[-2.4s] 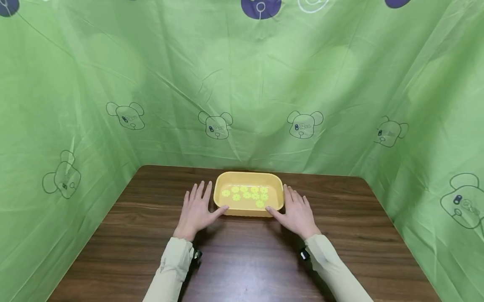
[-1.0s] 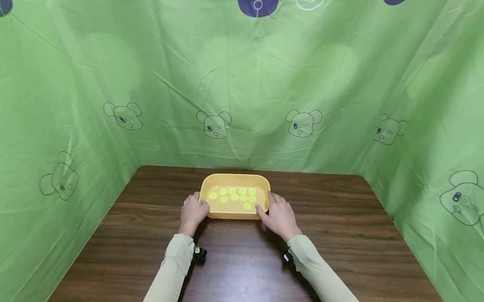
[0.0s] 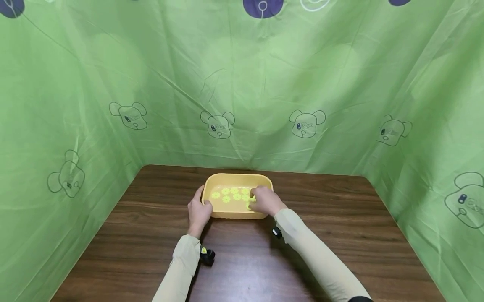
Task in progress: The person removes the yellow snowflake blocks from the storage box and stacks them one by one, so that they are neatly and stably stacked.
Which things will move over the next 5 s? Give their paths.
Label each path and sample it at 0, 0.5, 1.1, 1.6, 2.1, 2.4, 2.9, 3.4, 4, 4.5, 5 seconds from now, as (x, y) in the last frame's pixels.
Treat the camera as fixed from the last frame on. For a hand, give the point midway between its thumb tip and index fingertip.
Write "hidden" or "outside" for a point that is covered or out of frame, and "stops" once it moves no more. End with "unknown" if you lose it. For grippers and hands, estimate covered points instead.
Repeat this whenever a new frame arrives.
yellow snowflake block: (250, 205) (250, 204) (249, 205) (273, 179) (295, 195) (295, 200) stops
right hand: (249, 203) (251, 208) (252, 206) (272, 181) (297, 196) (297, 200) (297, 202) (296, 203) (293, 202) stops

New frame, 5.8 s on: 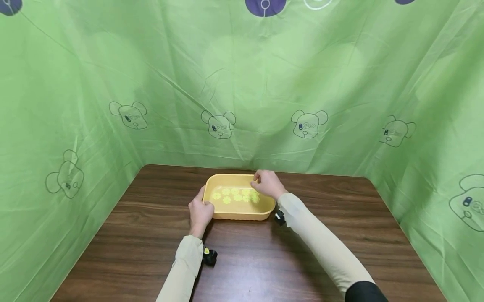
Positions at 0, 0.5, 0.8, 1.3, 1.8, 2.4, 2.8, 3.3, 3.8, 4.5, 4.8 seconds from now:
yellow snowflake block: (246, 198) (246, 198) (246, 198) (246, 198) (246, 197) (246, 197) (253, 183) (286, 182) (294, 198) (294, 202) (295, 203)
right hand: (252, 184) (246, 202) (246, 203) (246, 202) (246, 201) (244, 200) (253, 184) (287, 180) (296, 197) (297, 201) (297, 201)

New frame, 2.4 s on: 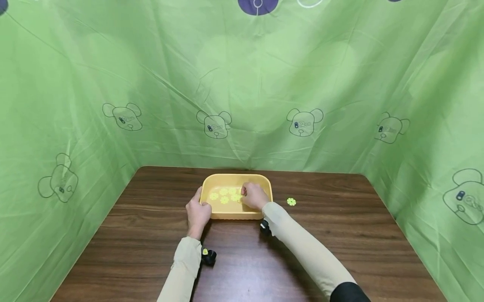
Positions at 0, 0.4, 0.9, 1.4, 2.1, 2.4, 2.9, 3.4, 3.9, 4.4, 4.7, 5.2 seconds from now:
yellow snowflake block: (243, 196) (250, 183) (283, 180) (290, 196) (291, 201) stops
right hand: (241, 199) (250, 183) (284, 179) (293, 195) (294, 200) (294, 200) (290, 204) (290, 204) (290, 204) (289, 204) (285, 195) (256, 177)

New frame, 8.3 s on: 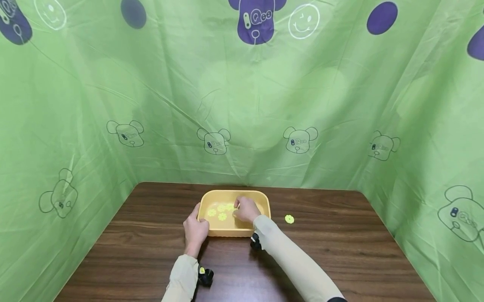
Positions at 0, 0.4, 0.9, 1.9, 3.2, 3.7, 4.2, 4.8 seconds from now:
yellow snowflake block: (235, 211) (254, 189) (286, 196) (289, 215) stops
right hand: (234, 212) (252, 190) (286, 195) (289, 216) stops

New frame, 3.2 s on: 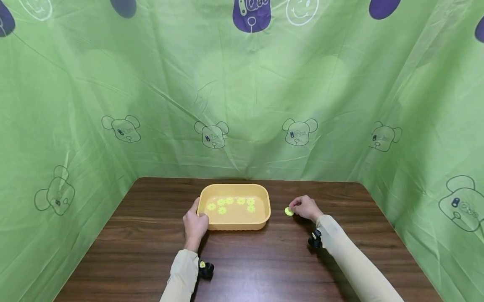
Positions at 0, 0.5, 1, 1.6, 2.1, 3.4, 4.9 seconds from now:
right hand: (290, 210) (289, 211) (289, 211) (289, 211) (287, 206) (231, 192) (223, 213)

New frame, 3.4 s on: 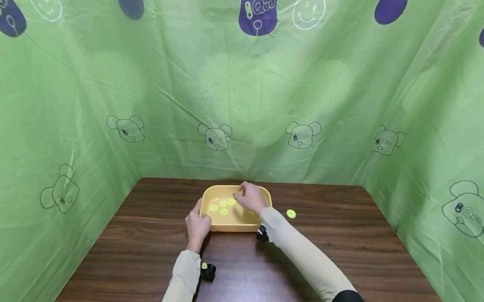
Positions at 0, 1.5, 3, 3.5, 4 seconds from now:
yellow snowflake block: (224, 211) (225, 212) (228, 210) (244, 193) (280, 187)
right hand: (234, 194) (225, 214) (227, 212) (245, 194) (282, 187)

